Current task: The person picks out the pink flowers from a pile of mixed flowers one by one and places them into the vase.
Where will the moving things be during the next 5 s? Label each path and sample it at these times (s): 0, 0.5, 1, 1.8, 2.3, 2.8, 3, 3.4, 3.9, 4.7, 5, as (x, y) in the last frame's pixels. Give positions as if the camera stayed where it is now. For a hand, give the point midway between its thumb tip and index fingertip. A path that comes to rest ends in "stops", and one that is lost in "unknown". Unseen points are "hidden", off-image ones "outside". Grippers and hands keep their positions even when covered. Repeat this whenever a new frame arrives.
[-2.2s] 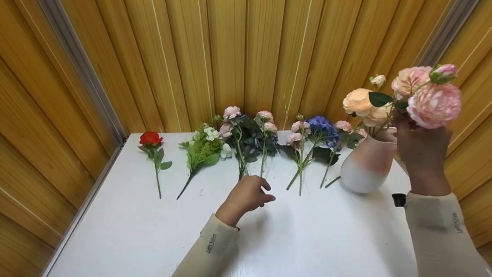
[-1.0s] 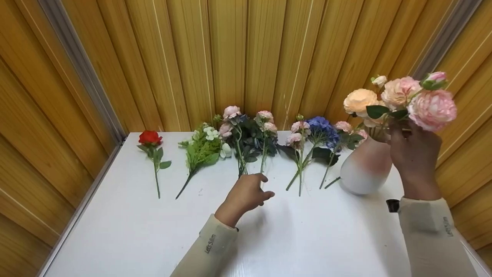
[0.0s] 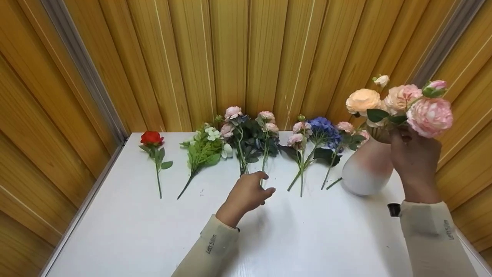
pink peony stem with deep pink bud: (420, 115) (415, 118) (415, 120) (409, 130) (402, 133) (397, 135) stops
left hand: (276, 186) (276, 187) (275, 187) (276, 188) (276, 188) (276, 187) (276, 188) (275, 188) (269, 185) (254, 183) (250, 177)
right hand: (402, 123) (400, 126) (400, 130) (398, 130) (392, 136) (391, 140) (392, 143) (390, 149) (352, 160) (323, 156) (322, 157)

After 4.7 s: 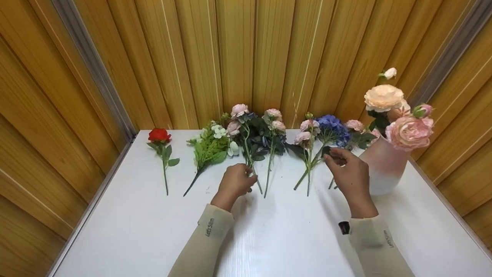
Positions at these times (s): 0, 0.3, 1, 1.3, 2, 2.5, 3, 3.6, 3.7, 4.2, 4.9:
light pink peony stem with white bud: (242, 132) (242, 132) (242, 132) (242, 132) (240, 131) (238, 131) (238, 130) (242, 127) (243, 127) (254, 123) (279, 126)
left hand: (260, 181) (255, 175) (258, 167) (255, 166) (253, 166) (248, 167) (251, 168) (254, 169) (256, 169) (263, 170) (279, 177)
right hand: (331, 155) (330, 155) (326, 156) (325, 156) (324, 159) (323, 159) (322, 159) (322, 160) (321, 160) (317, 158) (308, 154)

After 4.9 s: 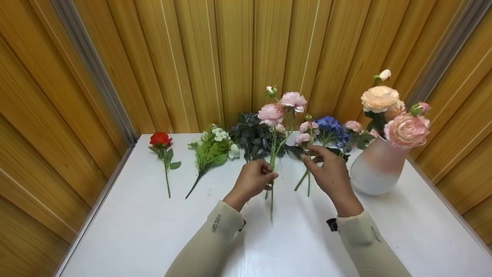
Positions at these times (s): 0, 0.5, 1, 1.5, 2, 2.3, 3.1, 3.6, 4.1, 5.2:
light pink peony stem with white bud: (279, 127) (290, 131) (291, 133) (294, 132) (294, 135) (295, 134) (343, 107) (377, 91) (391, 81) (400, 82)
left hand: (280, 178) (286, 183) (288, 184) (290, 185) (292, 185) (293, 185) (287, 181) stops
right hand: (308, 154) (299, 151) (297, 155) (295, 157) (295, 160) (295, 160) (334, 135) (369, 118) (385, 106) (396, 94)

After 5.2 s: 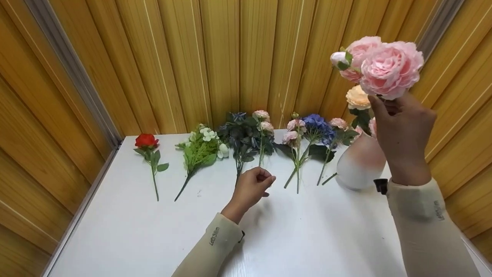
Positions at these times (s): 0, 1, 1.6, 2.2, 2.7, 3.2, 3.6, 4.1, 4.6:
light pink peony stem with white bud: (382, 79) (371, 93) (373, 99) (369, 106) (367, 107) stops
right hand: (379, 91) (376, 101) (375, 108) (375, 111) stops

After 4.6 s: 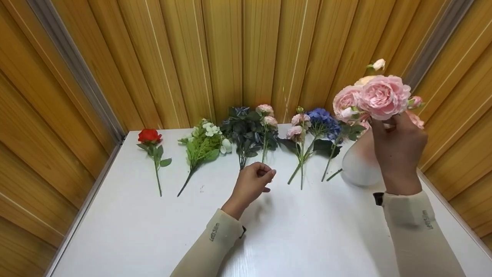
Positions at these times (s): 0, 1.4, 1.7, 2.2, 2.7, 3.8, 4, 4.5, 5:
light pink peony stem with white bud: (372, 105) (367, 109) (364, 109) (361, 110) (358, 111) (359, 110) (362, 111) (365, 111) (370, 111)
right hand: (383, 109) (383, 114) (382, 115) (382, 116) (380, 116) (383, 121) stops

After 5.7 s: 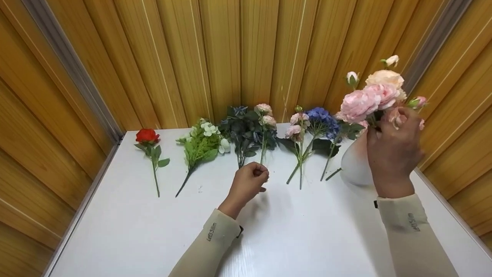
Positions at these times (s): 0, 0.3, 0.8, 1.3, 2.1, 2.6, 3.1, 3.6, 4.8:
left hand: (273, 175) (272, 175) (272, 175) (266, 172) (267, 166) (268, 170) (267, 172) stops
right hand: (382, 121) (380, 122) (374, 127) (341, 138) (322, 144) (317, 148) stops

